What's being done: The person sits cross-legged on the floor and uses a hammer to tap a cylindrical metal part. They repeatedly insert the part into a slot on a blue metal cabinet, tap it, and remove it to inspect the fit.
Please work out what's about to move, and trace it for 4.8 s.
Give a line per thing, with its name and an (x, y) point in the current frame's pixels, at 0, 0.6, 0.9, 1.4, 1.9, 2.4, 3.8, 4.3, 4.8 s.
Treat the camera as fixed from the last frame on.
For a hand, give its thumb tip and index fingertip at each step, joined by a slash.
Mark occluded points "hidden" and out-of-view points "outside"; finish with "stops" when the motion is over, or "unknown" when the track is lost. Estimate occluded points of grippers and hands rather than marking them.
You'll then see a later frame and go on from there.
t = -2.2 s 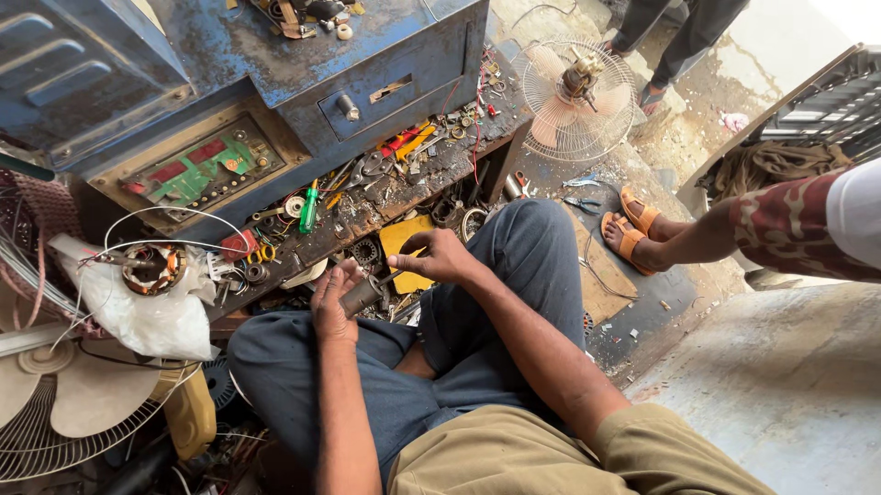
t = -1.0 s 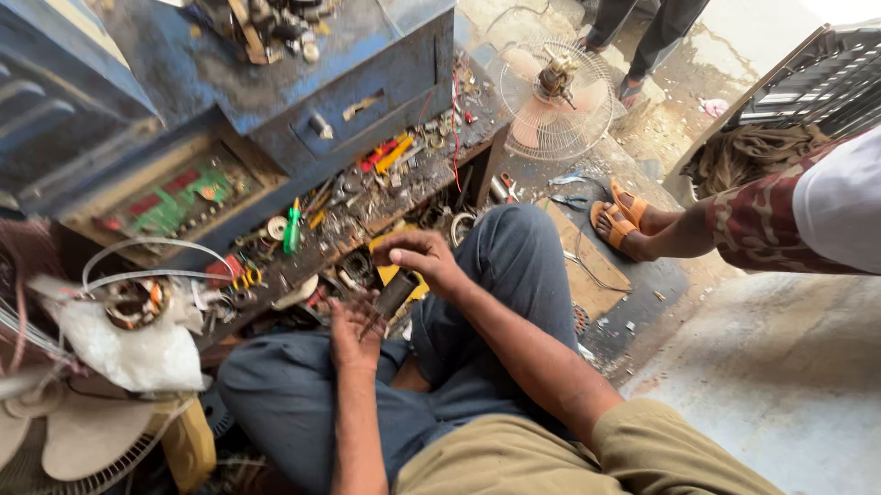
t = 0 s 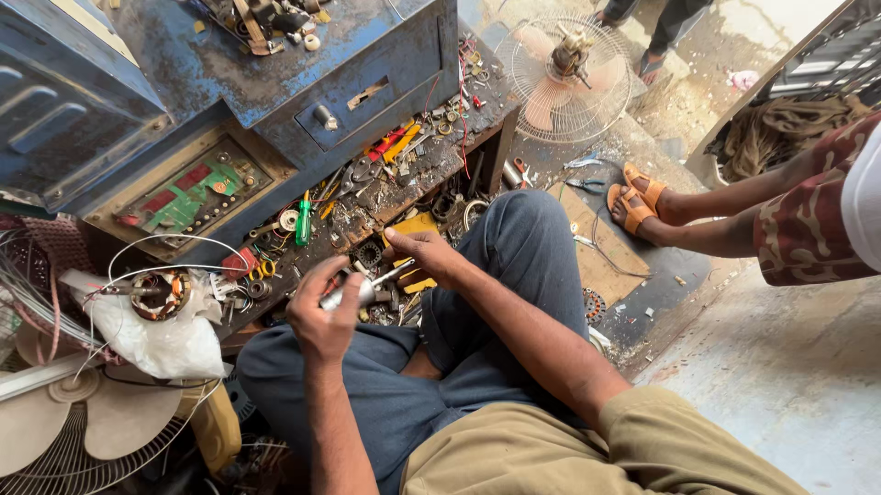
cylindrical metal rotor with shaft: (350, 294) (411, 260) (407, 258) (403, 256) (403, 264) (404, 272) (390, 279) (379, 293) (397, 280)
left hand: (354, 278)/(342, 262) (414, 263)/(398, 247) (376, 271)/(366, 268) (375, 274)/(360, 250) (355, 288)/(374, 281) (353, 281)/(372, 289) (352, 283)/(379, 294) (364, 289)/(370, 295) (383, 273)/(356, 275)
right hand: (393, 231)/(389, 255) (403, 224)/(406, 239) (408, 217)/(407, 231) (403, 224)/(400, 227) (397, 233)/(397, 233) (392, 250)/(387, 240) (402, 256)/(378, 254) (385, 261)/(393, 255) (400, 235)/(385, 266)

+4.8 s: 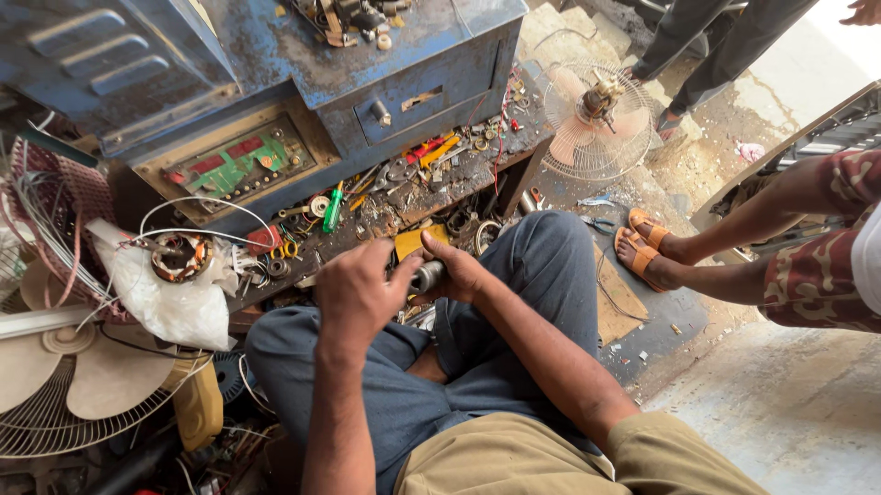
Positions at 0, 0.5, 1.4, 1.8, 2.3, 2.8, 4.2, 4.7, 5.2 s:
cylindrical metal rotor with shaft: (425, 275) (439, 261) (424, 276) (405, 289) (418, 283) (418, 282) stops
left hand: (420, 263)/(393, 261) (441, 265)/(418, 260) (387, 284)/(397, 296) (374, 273)/(380, 290) (387, 284)/(387, 290) (389, 282)/(386, 289) (393, 282)/(389, 290) (384, 285)/(395, 293) (385, 283)/(391, 282)
right hand: (431, 235)/(411, 263) (438, 227)/(434, 236) (420, 250)/(418, 243) (418, 250)/(410, 241) (421, 241)/(426, 252) (428, 234)/(423, 237) (422, 239)/(421, 236) stops

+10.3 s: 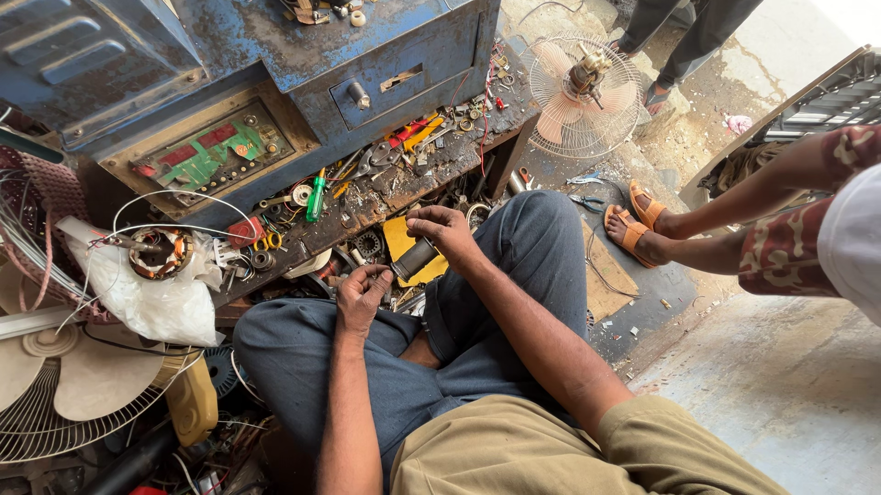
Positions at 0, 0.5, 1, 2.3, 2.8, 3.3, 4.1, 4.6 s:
cylindrical metal rotor with shaft: (414, 258) (410, 263) (408, 264) (375, 257) (364, 268) (380, 268) (402, 288) (398, 278)
left hand: (390, 274)/(389, 271) (392, 275)/(391, 267) (398, 279)/(395, 271) (357, 269)/(370, 269) (347, 280)/(352, 281) (357, 285)/(362, 290) (385, 289)/(385, 290) (351, 266)/(360, 265)
right hand: (412, 222)/(410, 217) (413, 217)/(407, 210) (416, 216)/(411, 209) (823, 129)/(855, 92) (791, 129)/(803, 89) (446, 198)/(420, 200) (415, 277)/(410, 272) (418, 281)/(412, 270)

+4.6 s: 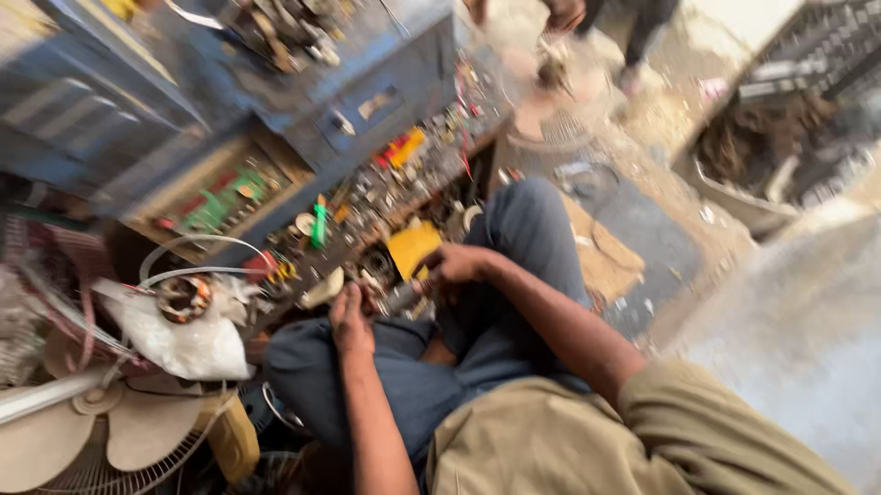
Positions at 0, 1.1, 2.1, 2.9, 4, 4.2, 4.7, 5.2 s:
cylindrical metal rotor with shaft: (401, 298) (384, 305) (439, 258) (415, 279) (413, 306) (412, 303) (411, 306) (404, 316)
left hand: (355, 295)/(364, 293) (355, 305)/(360, 301) (398, 267)/(392, 269) (404, 310)/(402, 316) (390, 306)/(387, 321) (391, 305)/(388, 320) (384, 300)/(382, 325) (374, 297)/(383, 312)
right hand: (418, 296)/(412, 289) (410, 283)/(419, 293) (443, 230)/(417, 248) (414, 252)/(410, 257) (409, 269)/(423, 283) (410, 262)/(425, 284) (409, 274)/(428, 289) (405, 269)/(421, 288)

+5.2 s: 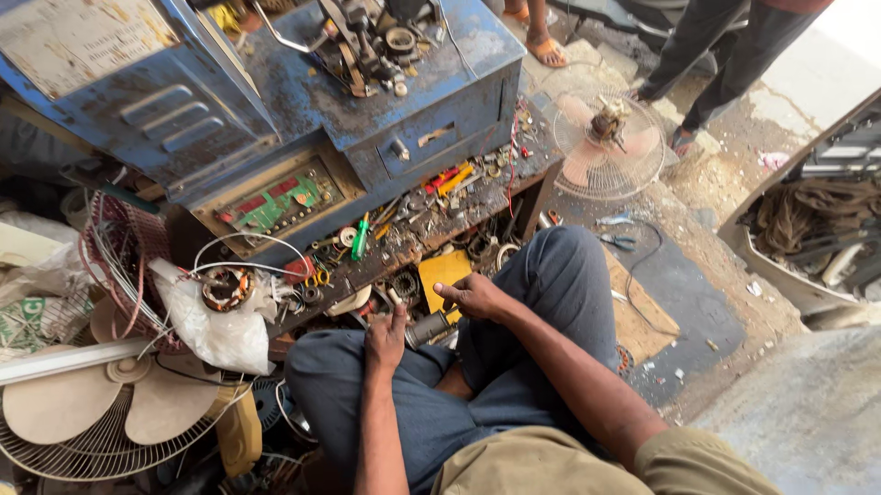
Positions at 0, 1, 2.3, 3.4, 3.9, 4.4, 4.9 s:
right hand: (436, 284)/(447, 305) (434, 312)/(449, 319) (436, 298)/(448, 298) (437, 295)/(448, 298) (435, 296)/(446, 295) (436, 300)/(445, 300) (441, 285)/(434, 285)

